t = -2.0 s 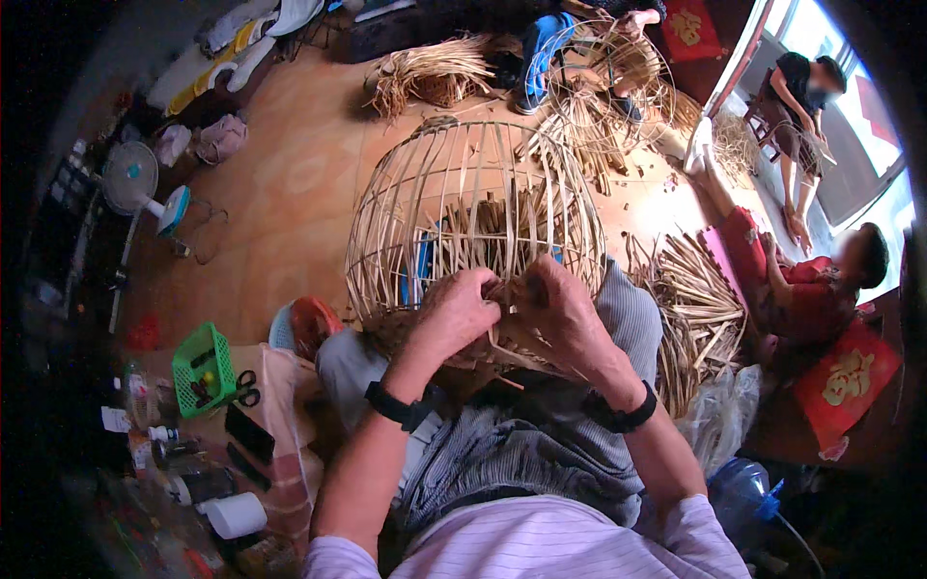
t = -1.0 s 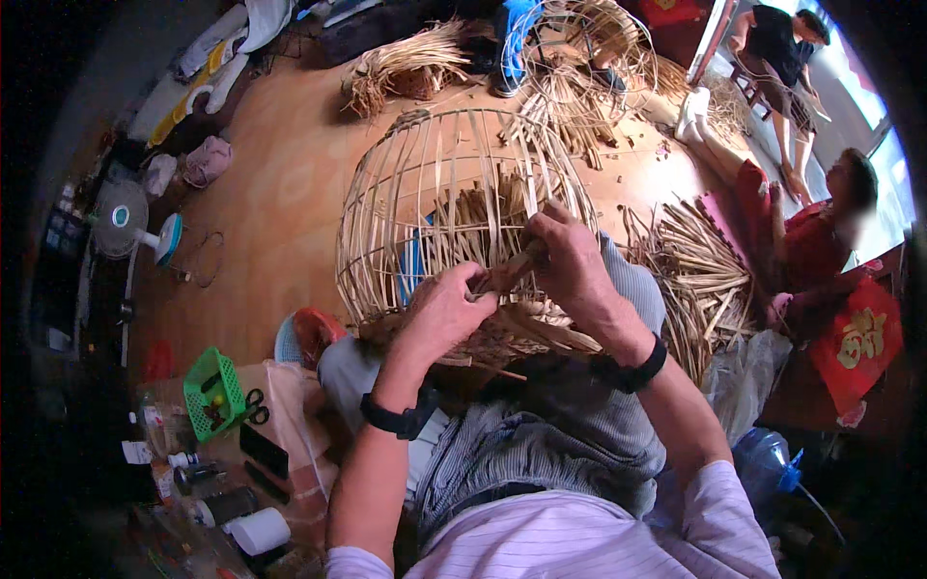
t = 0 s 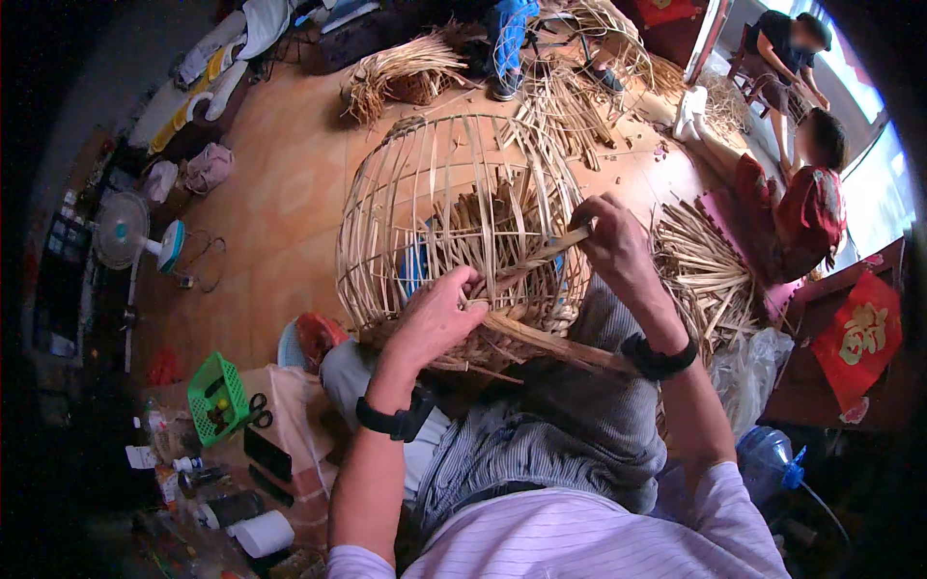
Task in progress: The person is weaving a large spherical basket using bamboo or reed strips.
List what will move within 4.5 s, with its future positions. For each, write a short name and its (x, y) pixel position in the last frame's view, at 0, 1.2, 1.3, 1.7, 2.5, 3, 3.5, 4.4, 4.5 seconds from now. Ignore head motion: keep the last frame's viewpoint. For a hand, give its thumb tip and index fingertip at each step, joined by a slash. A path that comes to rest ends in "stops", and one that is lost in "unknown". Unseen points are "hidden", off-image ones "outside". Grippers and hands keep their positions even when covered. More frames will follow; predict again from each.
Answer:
long flat reed weaving strips: (539, 255) (569, 236) (573, 227) (536, 188) (523, 210) (531, 208) (535, 215) (527, 233) (527, 237)
left hand: (485, 301)/(476, 284) (483, 306)/(474, 270) (483, 305)/(475, 270) (485, 305)/(484, 287) (496, 289)/(468, 301) (490, 271)/(470, 293) (506, 280)/(478, 299) (483, 303)/(481, 276) (485, 302)/(482, 276)
right hand: (577, 226)/(575, 226) (511, 308)/(509, 260) (508, 309)/(506, 263) (505, 315)/(508, 301) (514, 352)/(510, 325) (506, 329)/(510, 301) (514, 333)/(512, 301) (503, 338)/(516, 315) (509, 335)/(519, 311)

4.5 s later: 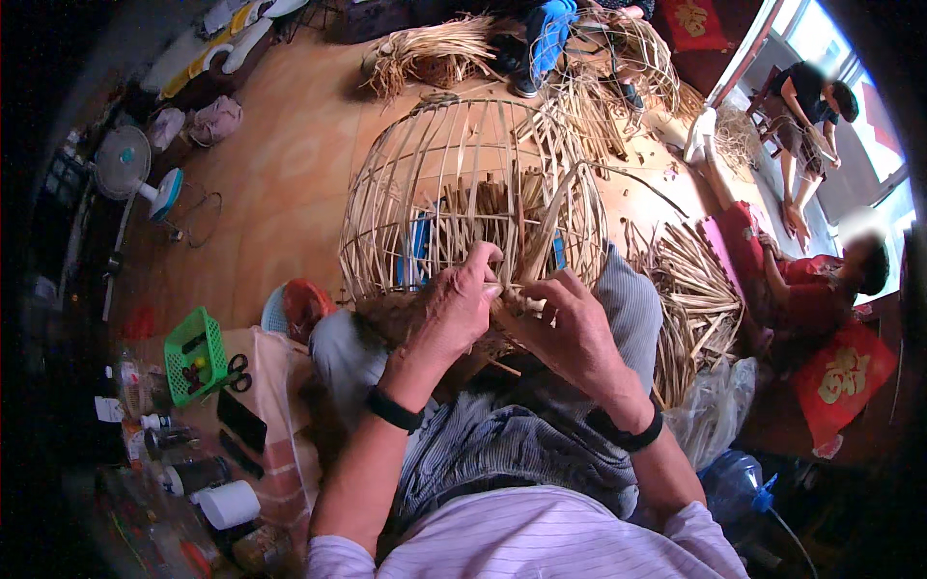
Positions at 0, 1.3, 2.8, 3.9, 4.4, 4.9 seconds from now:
long flat reed weaving strips: (545, 229) (513, 272) (566, 329) (561, 340) (619, 283) (604, 194)
left hand: (492, 288)/(493, 261) (490, 283)/(482, 274) (481, 290)/(492, 265) (485, 321)/(510, 288) (490, 299)/(497, 276) (496, 316)/(492, 297)
right hand: (514, 324)/(527, 300) (503, 321)/(510, 293) (633, 375)/(631, 356) (610, 378)/(604, 376) (530, 297)/(531, 281) (539, 246)/(532, 242)

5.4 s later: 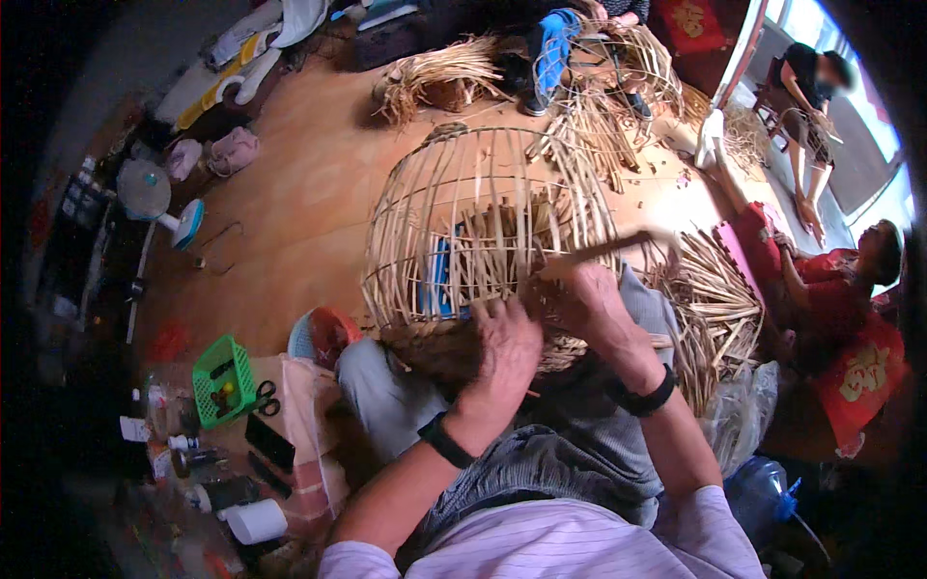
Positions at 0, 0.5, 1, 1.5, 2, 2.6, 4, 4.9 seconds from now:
long flat reed weaving strips: (601, 249) (585, 194) (531, 232) (520, 242) (535, 251) (540, 256) (524, 258) (508, 281)
left hand: (517, 330)/(514, 325) (516, 334)/(528, 306) (550, 348)/(537, 297) (538, 317)/(531, 298) (533, 326)/(527, 310) (533, 329)/(525, 311) (483, 314)/(489, 296) (487, 320)/(492, 301)
right hand: (544, 295)/(547, 280) (553, 294)/(555, 263) (571, 304)/(580, 288) (597, 279)/(596, 270) (557, 327)/(555, 330) (554, 326)/(558, 344) (568, 302)/(559, 311) (539, 339)/(538, 353)

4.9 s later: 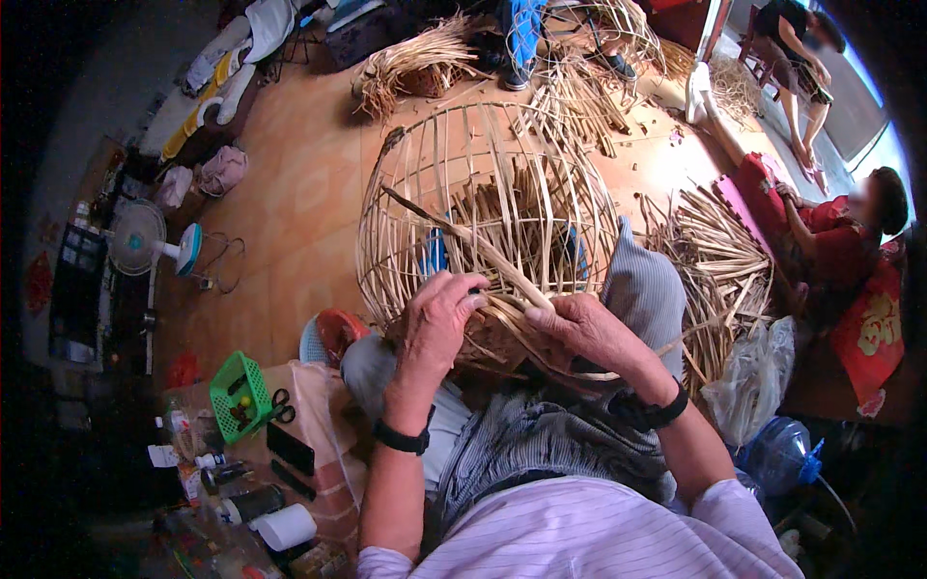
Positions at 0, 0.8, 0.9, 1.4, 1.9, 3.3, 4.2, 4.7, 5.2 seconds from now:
long flat reed weaving strips: (495, 261) (568, 307) (555, 326) (576, 311) (569, 312) (541, 208) (512, 236) (523, 256) (528, 268)
left hand: (478, 302)/(481, 283) (480, 294)/(485, 285) (478, 296)/(485, 287) (480, 298)/(484, 287) (484, 300)/(485, 288) (510, 317)/(487, 254) (505, 315)/(500, 278) stops
right hand: (533, 317)/(536, 331) (659, 304)/(622, 318) (629, 328)/(603, 341) (696, 298)/(674, 292) (596, 361)/(594, 333) (529, 205)/(522, 211) (519, 274)/(527, 239) (561, 320)/(564, 302) (556, 338)/(561, 324)

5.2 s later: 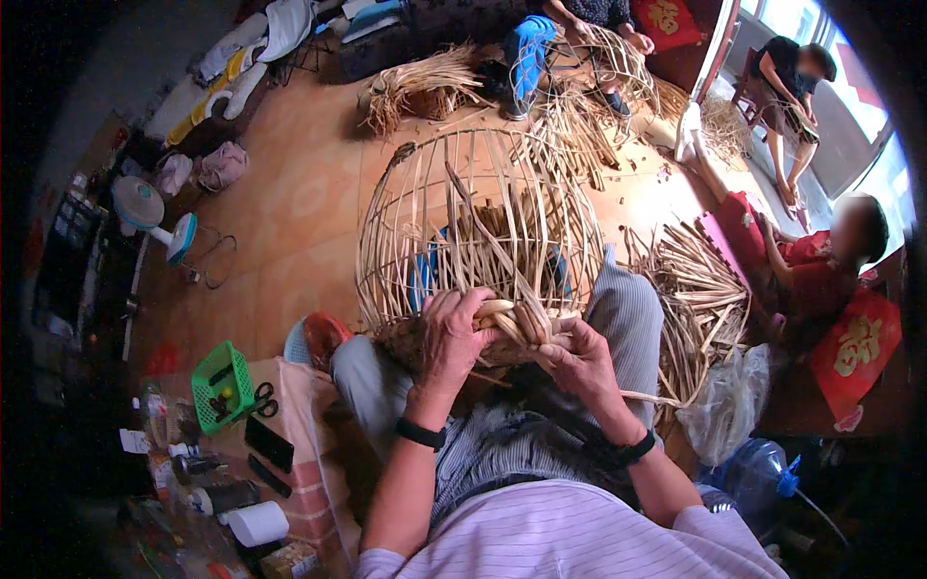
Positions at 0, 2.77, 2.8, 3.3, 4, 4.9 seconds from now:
long flat reed weaving strips: (519, 282) (518, 321) (518, 322) (528, 321) (541, 314) (593, 287)
left hand: (498, 331)/(490, 296) (491, 304)/(498, 297) (492, 304)/(499, 296) (497, 303)/(498, 294) (503, 301)/(504, 294) (504, 314)/(510, 299)
right hand: (542, 348)/(547, 336) (530, 337)/(540, 322) (528, 343)/(534, 328) (538, 332)/(552, 318) (565, 323)/(568, 306) (691, 276)/(665, 255)

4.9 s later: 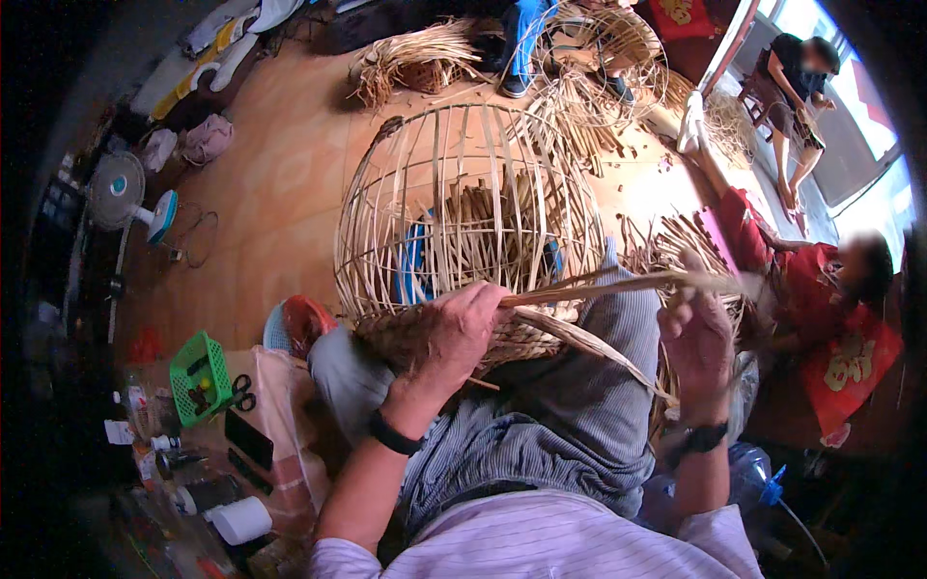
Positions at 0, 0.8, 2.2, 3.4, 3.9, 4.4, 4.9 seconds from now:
long flat reed weaving strips: (594, 289) (560, 212) (565, 219) (517, 260) (532, 296) (538, 324) (534, 320)
left hand: (494, 312)/(501, 297) (506, 324)/(503, 274) (517, 314)/(517, 288) (509, 304)/(501, 289) (501, 302)/(499, 291) (505, 306)/(499, 295) (499, 304)/(494, 288)
right hand: (702, 288)/(675, 261) (537, 224)/(531, 227) (523, 269)/(522, 248) (535, 336)/(550, 322) (545, 274)/(563, 269) (561, 365)/(579, 351) (547, 338)/(567, 335)

